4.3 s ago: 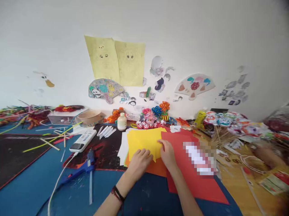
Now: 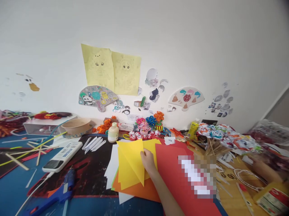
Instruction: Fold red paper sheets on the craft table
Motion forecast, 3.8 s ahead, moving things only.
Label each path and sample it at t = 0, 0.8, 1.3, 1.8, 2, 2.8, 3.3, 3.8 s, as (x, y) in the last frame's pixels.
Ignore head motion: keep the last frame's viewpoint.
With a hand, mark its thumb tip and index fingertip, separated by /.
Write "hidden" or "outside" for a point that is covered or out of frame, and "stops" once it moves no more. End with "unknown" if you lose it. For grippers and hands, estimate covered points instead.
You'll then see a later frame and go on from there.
right hand: (142, 152)/(145, 156) (143, 153)/(145, 156) (142, 153)/(144, 156) (142, 150)/(139, 152) (141, 148)/(136, 144) (137, 150)/(135, 142) (138, 149)/(134, 145) (148, 145)/(152, 153)

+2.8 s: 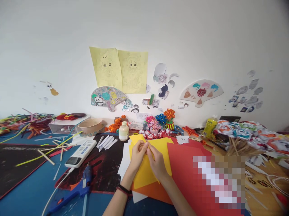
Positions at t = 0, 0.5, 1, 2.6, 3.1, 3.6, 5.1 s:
creased yellow paper square: (144, 162) (144, 162) (149, 159) (151, 157) (139, 150) (146, 151) (148, 154)
left hand: (149, 144)/(146, 147) (148, 144)/(146, 146) (143, 143)/(142, 148) (140, 149)/(138, 150) (126, 145)/(127, 147) (132, 151)/(128, 141) (152, 166)/(157, 167)
right hand: (148, 149)/(145, 141) (150, 148)/(145, 144) (160, 144)/(164, 153) (165, 145)/(166, 149) (166, 156)/(168, 145) (175, 156)/(173, 153) (191, 148)/(193, 145)

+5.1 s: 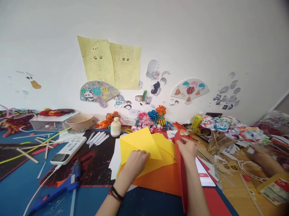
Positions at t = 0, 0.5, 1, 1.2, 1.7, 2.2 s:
red paper sheet: (181, 168) (181, 169) (179, 167) (180, 166) (181, 170) (187, 176)
smartphone: (202, 172) (202, 172) (202, 172) (202, 172) (202, 172) (198, 165)
left hand: (142, 158)/(147, 159) (159, 153)/(162, 152) (168, 145)/(167, 147) (169, 145)/(168, 147) (167, 142)/(168, 147) (176, 162)/(176, 154)
right hand: (179, 141)/(180, 138) (178, 140)/(177, 138) (177, 141)/(175, 140) (178, 140)/(175, 138) (182, 143)/(184, 140) (201, 177)/(215, 165)

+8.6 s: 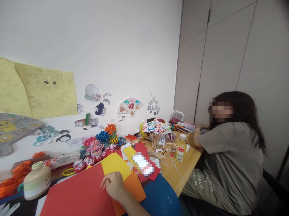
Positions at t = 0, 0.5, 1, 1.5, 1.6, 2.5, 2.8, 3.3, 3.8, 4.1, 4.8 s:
red paper sheet: (79, 195) (79, 195) outside outside outside (81, 213) (86, 210) outside outside outside (84, 215)
right hand: (109, 180)/(99, 186) (108, 182)/(100, 188) (109, 182)/(101, 188) (111, 177)/(106, 178) (108, 180)/(102, 180) (103, 187)/(103, 182) (104, 187)/(105, 182) (103, 189)/(104, 185) stops

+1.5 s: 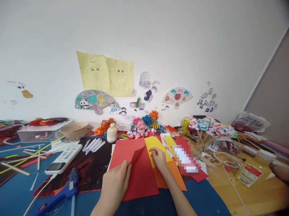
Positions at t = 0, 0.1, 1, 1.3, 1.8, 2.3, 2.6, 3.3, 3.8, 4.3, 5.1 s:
blue hot glue gun: (65, 192) (65, 192) (65, 192) (65, 192) (61, 192) (59, 190) (66, 185) stops
left hand: (129, 167)/(128, 172) (129, 168)/(128, 173) (141, 170)/(140, 162) (117, 183)/(118, 176) (36, 213)/(50, 197) (30, 210)/(49, 191) (38, 203)/(55, 187) (108, 182)/(116, 178) (146, 147)/(144, 153) (144, 146)/(144, 152) (145, 146)/(142, 149)
right hand: (155, 153)/(150, 151) (152, 153)/(148, 152) (148, 157)/(147, 154) (148, 157)/(148, 154) (148, 158)/(147, 155) (149, 159)/(147, 156) (149, 159)/(148, 156) (148, 158)/(147, 156) (145, 156)/(143, 155) (146, 152)/(144, 149) (146, 152)/(144, 149)

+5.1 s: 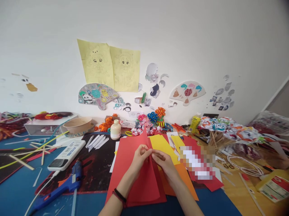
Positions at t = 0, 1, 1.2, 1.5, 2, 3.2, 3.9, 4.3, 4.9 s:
red paper sheet: (133, 168) (137, 168) (138, 168) (137, 168) (135, 170) (131, 174) (129, 162) stops
left hand: (152, 149)/(148, 151) (159, 190)/(158, 187) (160, 191)/(158, 176) (161, 195)/(158, 180) (143, 163)/(138, 172) (142, 153)/(144, 155) (146, 149)/(146, 156) (147, 152)/(145, 158) (144, 147)/(145, 154)
right hand: (153, 155)/(150, 151) (158, 154)/(156, 153) (157, 156)/(154, 156) (159, 155)/(157, 155) (154, 158)/(154, 146) (149, 161)/(145, 149) (143, 155)/(144, 139) (145, 158)/(143, 142) (151, 149)/(145, 152)

